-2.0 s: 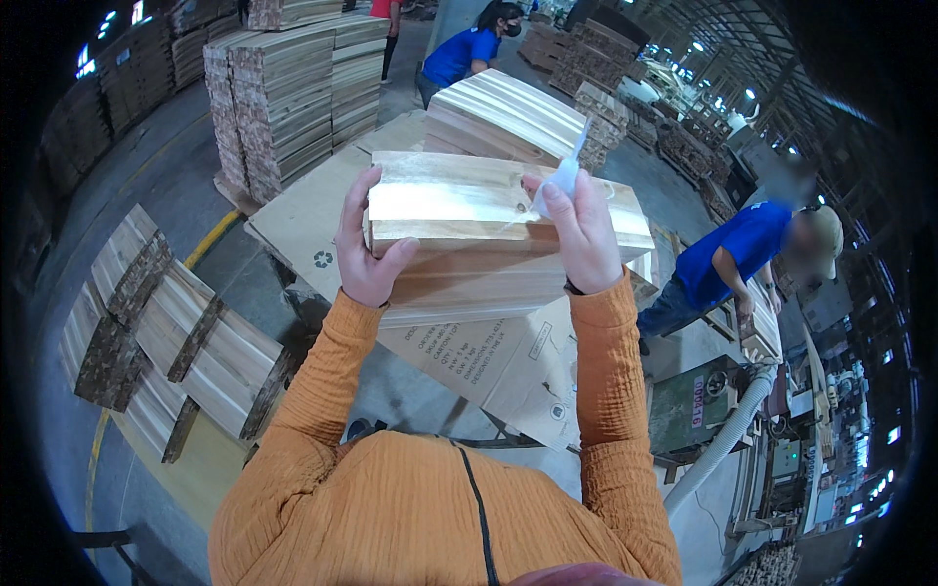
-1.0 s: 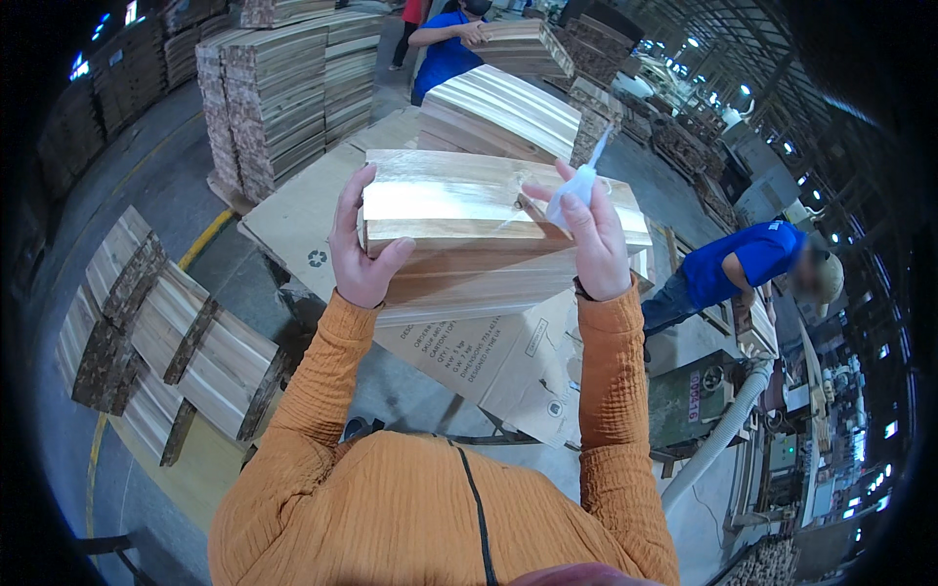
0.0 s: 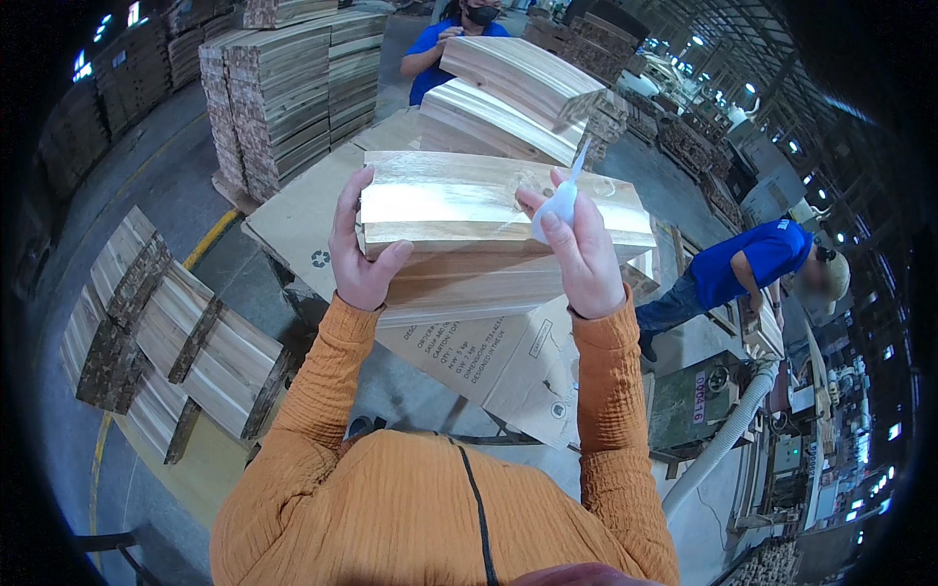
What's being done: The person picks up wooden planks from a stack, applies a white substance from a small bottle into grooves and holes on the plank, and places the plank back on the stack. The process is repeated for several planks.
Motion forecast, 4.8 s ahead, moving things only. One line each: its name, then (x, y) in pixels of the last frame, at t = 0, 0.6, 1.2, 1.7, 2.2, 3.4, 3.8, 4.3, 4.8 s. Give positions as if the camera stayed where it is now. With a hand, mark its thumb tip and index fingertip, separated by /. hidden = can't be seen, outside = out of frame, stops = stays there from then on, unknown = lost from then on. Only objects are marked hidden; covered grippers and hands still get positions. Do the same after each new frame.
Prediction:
small white glue bottle: (557, 209) (560, 216) (557, 205) (570, 188) (590, 176) (599, 202) stops
right hand: (557, 212)/(539, 196) (555, 225)/(550, 181) (556, 213)/(546, 181) (560, 195)/(557, 163) (585, 177)/(581, 149) (608, 194)/(601, 195) stops

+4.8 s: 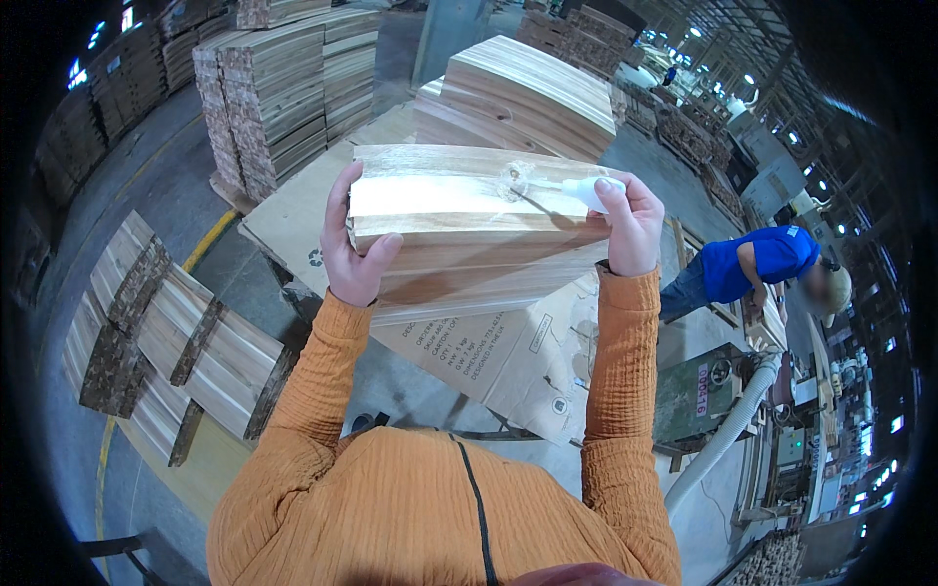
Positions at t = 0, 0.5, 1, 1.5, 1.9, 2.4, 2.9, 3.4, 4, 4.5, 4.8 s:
thick laminated wooden plank: (484, 230) (484, 229) (485, 228) (485, 228) (483, 229) (483, 230) (488, 223) (492, 232) (492, 242) (539, 354) (600, 365)
small white glue bottle: (594, 192) (591, 198) (590, 196) (592, 197) (589, 195) (613, 183) (670, 344) (584, 401) (595, 404) stops
left hand: (401, 233)/(357, 163) (400, 231)/(356, 161) (400, 229)/(356, 160) (400, 229)/(357, 160) (398, 229)/(354, 160) (395, 229)/(355, 161) (376, 194)/(354, 143) (365, 194)/(349, 143) (385, 298)/(340, 205) (490, 444)/(489, 413) (537, 463)/(551, 475)
right hand: (601, 180)/(595, 183) (597, 186)/(592, 187) (596, 186)/(590, 186) (597, 187)/(591, 186) (596, 185)/(590, 185) (632, 178)/(617, 179) (668, 348)/(668, 340) (576, 407)/(584, 407) (524, 374)/(533, 363) (516, 366)/(501, 357) (557, 366)/(540, 357)

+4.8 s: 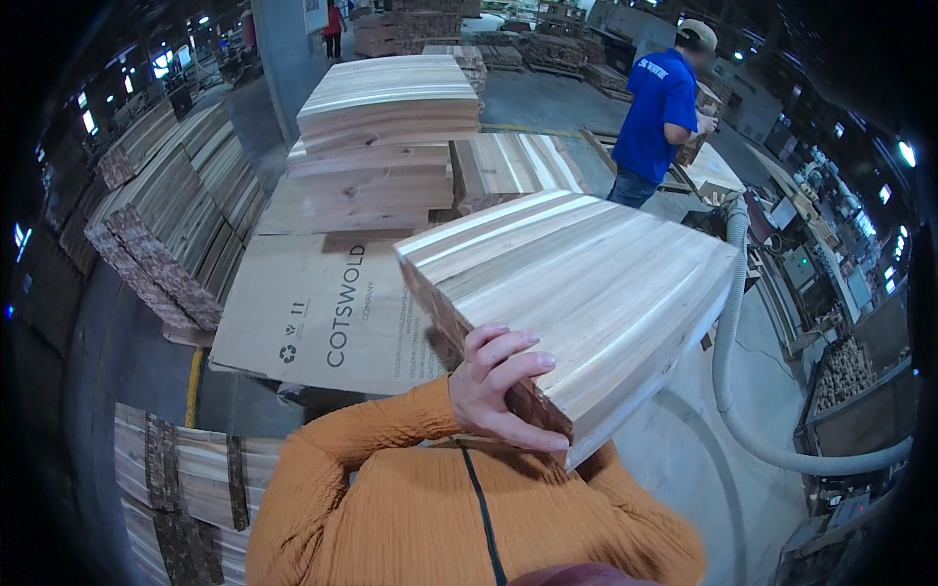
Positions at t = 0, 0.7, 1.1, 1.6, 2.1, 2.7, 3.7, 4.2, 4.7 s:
thick laminated wooden plank: (572, 308) (575, 220) (557, 209) (543, 176) (536, 159) stops
thick laminated wooden plank: (390, 100) (390, 100) (390, 100) (390, 100) (390, 100) (386, 105) (409, 269) (455, 370) (409, 250)
left hand: (554, 432)/(566, 439) (552, 285)/(562, 261) (548, 260)/(562, 247) (511, 238)/(523, 225) (387, 189)/(373, 165) (293, 105)/(307, 112) (287, 399)/(281, 354) (306, 438)/(315, 405) (268, 318)/(232, 257)
right hand: (540, 326)/(522, 326) (572, 246)/(554, 250) (576, 238)/(556, 239) (614, 228)/(588, 224) (572, 185)/(566, 188) (471, 84)/(465, 99) (564, 291)/(527, 268) (580, 300)/(551, 303) (576, 220)/(567, 221)

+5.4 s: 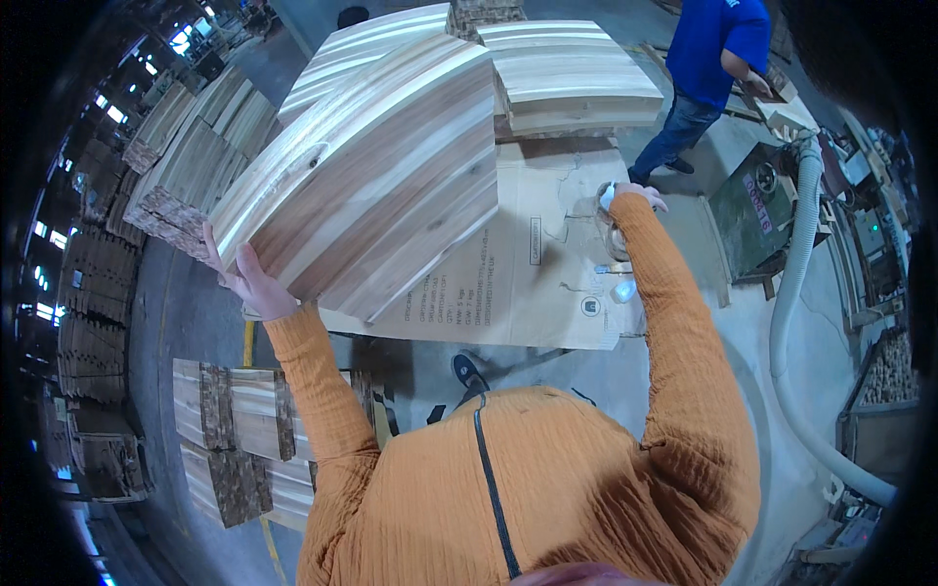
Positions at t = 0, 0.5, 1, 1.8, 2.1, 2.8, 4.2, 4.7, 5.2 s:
thick laminated wooden plank: (372, 179) (370, 178) (366, 176) (379, 182) (387, 194) (390, 200) (394, 204) (383, 198) (374, 202)
left hand: (238, 245)/(212, 223) (236, 239)/(213, 219) (231, 237)/(211, 218) (250, 268)/(214, 240) (264, 300)/(221, 263) (286, 312)/(227, 271) (302, 313)/(232, 282) (292, 280)/(227, 251) (295, 279)/(224, 255)
right hand: (618, 213)/(630, 196) (619, 214)/(633, 196) (617, 213)/(630, 198) (619, 206)/(617, 192) (618, 214)/(612, 198) (618, 204)/(616, 198) (610, 213)/(613, 206) (598, 143)/(601, 137) (366, 192)/(367, 181)

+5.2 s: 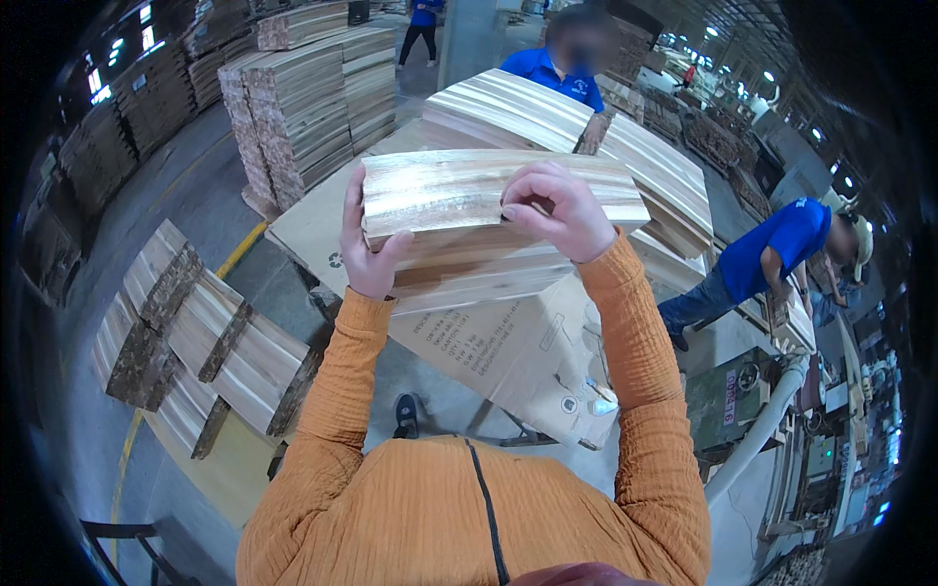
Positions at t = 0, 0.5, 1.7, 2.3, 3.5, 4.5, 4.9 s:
small white glue bottle: (602, 406) (602, 406) (602, 406) hidden (612, 404) (578, 169) (571, 169)
left hand: (411, 230)/(362, 166) (410, 233)/(359, 167) (405, 210)/(362, 153) (404, 213)/(360, 156) (386, 197)/(356, 148) (403, 218)/(360, 161) (402, 214)/(360, 155)
right hand: (515, 212)/(520, 205) (515, 218)/(512, 212) (531, 217)/(508, 192) (558, 222)/(532, 192) (597, 400)/(608, 412) (586, 155)/(578, 158) (575, 150)/(570, 157)

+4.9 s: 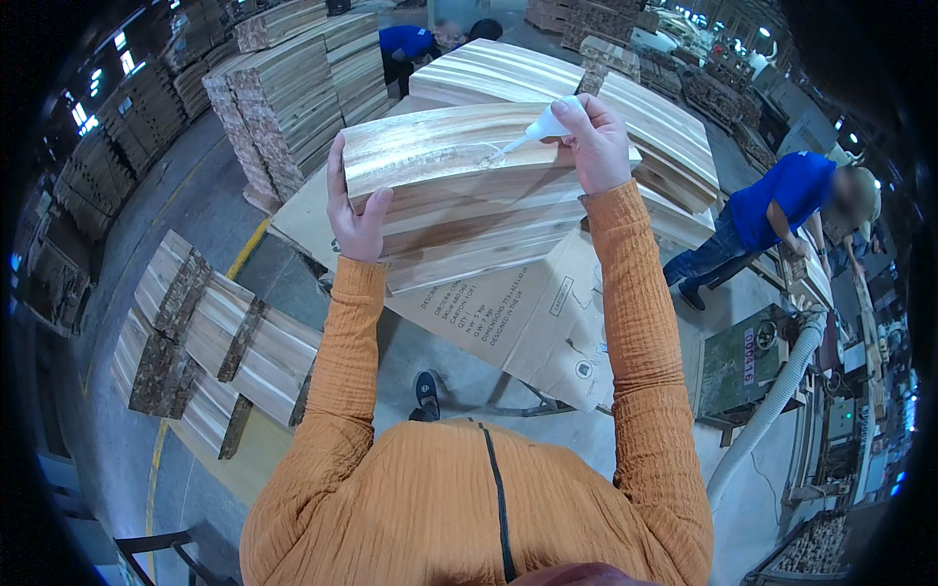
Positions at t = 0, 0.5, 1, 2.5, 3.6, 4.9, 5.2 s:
small white glue bottle: (554, 122) (550, 122) (551, 123) (549, 123) (547, 99) (542, 93) (537, 95)
right hand: (558, 103)/(554, 111) (553, 103)/(550, 112) (554, 104)/(550, 113) (549, 105)/(546, 116) (551, 99)/(545, 96) (535, 93)/(525, 99) (532, 99)/(523, 103)

